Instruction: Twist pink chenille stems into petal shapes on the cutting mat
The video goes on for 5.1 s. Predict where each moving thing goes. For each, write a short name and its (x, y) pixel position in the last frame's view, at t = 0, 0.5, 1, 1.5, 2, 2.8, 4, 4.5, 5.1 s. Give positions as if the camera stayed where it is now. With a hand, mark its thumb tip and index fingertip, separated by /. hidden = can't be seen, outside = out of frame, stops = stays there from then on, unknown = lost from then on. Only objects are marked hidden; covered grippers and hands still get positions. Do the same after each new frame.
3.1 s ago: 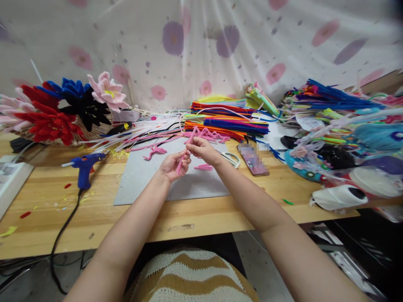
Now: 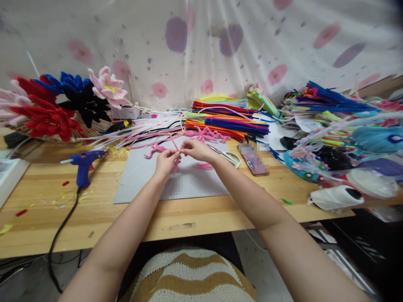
left hand: (184, 151)/(180, 154) (177, 148)/(176, 150) (175, 151)/(176, 151) (183, 159)/(185, 162) (178, 151)/(175, 156) (172, 147)/(170, 155) (175, 151)/(173, 154) (175, 150)/(175, 152) (178, 151)/(176, 160)
right hand: (180, 151)/(183, 152) (176, 154)/(177, 157) (183, 155)/(182, 157) (178, 151)/(177, 154) (177, 153)/(177, 157) (177, 155)/(179, 161) (177, 157)/(177, 160) (174, 157)/(175, 165) (176, 156)/(176, 164)

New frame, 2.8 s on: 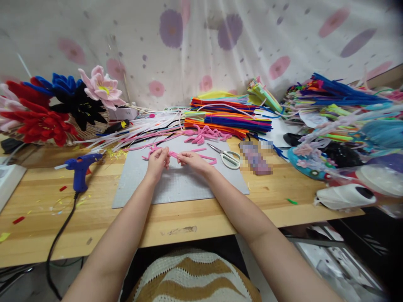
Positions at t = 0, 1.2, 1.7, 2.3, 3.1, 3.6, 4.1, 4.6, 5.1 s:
pink chenille stem: (174, 155) (174, 157) (172, 157) (173, 158) (179, 157) (182, 154) (182, 152) (185, 150) (184, 149)
left hand: (171, 148)/(169, 157) (173, 152)/(172, 155) (174, 151)/(174, 153) (176, 152)/(175, 161) (183, 160)/(184, 162) (183, 160)/(184, 163) (182, 158)/(182, 159) (185, 159)/(183, 161) (179, 158)/(179, 158)
right hand: (175, 156)/(178, 162) (176, 158)/(176, 161) (173, 158)/(174, 167) (175, 158)/(176, 165) (181, 154)/(179, 158) (180, 157)/(180, 161) (179, 154)/(181, 158) (182, 152)/(188, 157) (182, 152)/(187, 156)

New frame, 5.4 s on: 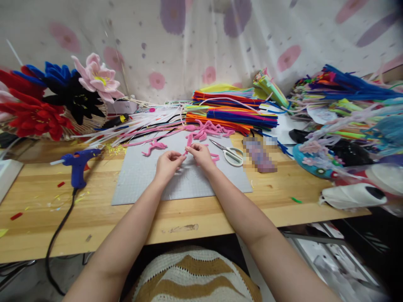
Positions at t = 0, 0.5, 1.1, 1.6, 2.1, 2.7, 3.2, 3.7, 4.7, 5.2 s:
pink chenille stem: (188, 147) (185, 150) (185, 148) (185, 147) (187, 146) (187, 147) (185, 149) (177, 150) (187, 150) (186, 148)
left hand: (186, 156)/(183, 156) (182, 152)/(181, 154) (183, 150)/(185, 155) (184, 149)/(182, 154) (185, 153)/(181, 150) (185, 152)/(185, 152) (186, 159)/(187, 158) (182, 154)/(181, 156) (186, 157)/(175, 151) (185, 155)/(175, 149)
right hand: (185, 147)/(190, 152) (183, 151)/(190, 155) (182, 149)/(187, 154) (181, 150)/(186, 153) (182, 146)/(189, 151) (182, 149)/(190, 153) (184, 156)/(187, 156) (182, 154)/(183, 157) (182, 154)/(186, 154) (181, 148)/(186, 151)

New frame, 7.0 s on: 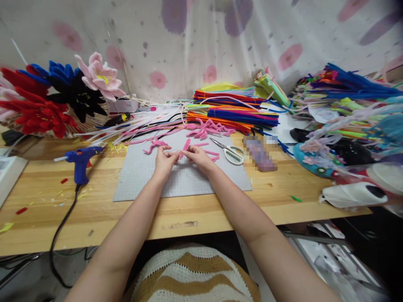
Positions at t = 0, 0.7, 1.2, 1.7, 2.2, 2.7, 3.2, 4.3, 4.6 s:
pink chenille stem: (184, 148) (188, 146) (185, 148) (184, 148) (187, 150) (188, 149) (187, 150) (182, 156) (175, 156)
left hand: (181, 151)/(172, 149) (183, 151)/(183, 150) (188, 156)/(186, 158) (188, 155)/(183, 157) (187, 158)/(186, 158) (186, 156)/(188, 157) (186, 156)/(188, 158) (180, 151)/(179, 151) (175, 148)/(171, 153)
right hand: (180, 151)/(187, 155) (183, 148)/(188, 151) (183, 152)/(187, 154) (182, 150)/(188, 153) (184, 153)/(185, 154) (185, 151)/(189, 152) (184, 152)/(188, 153) (181, 160)/(183, 162) (176, 162)/(179, 167)

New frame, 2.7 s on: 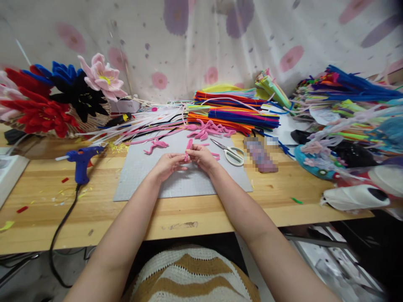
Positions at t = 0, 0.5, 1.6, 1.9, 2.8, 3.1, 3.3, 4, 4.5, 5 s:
pink chenille stem: (188, 149) (187, 151) (182, 156) (176, 157) (176, 155) (178, 152) (177, 153) (180, 152) (181, 153) (183, 155)
left hand: (187, 157)/(189, 157) (186, 156)/(188, 158) (181, 152)/(179, 152) (175, 149)/(171, 154) (180, 149)/(175, 156) (183, 149)/(178, 157) (180, 149)/(178, 154) (181, 149)/(180, 150) (185, 155)/(183, 158) (185, 154)/(183, 158)
right hand: (185, 152)/(189, 153) (185, 152)/(188, 153) (181, 161)/(183, 163) (176, 162)/(179, 168) (177, 158)/(180, 160) (178, 157)/(181, 160) (181, 158)/(186, 160) (180, 153)/(184, 158) (183, 150)/(185, 152) (184, 151)/(185, 153)

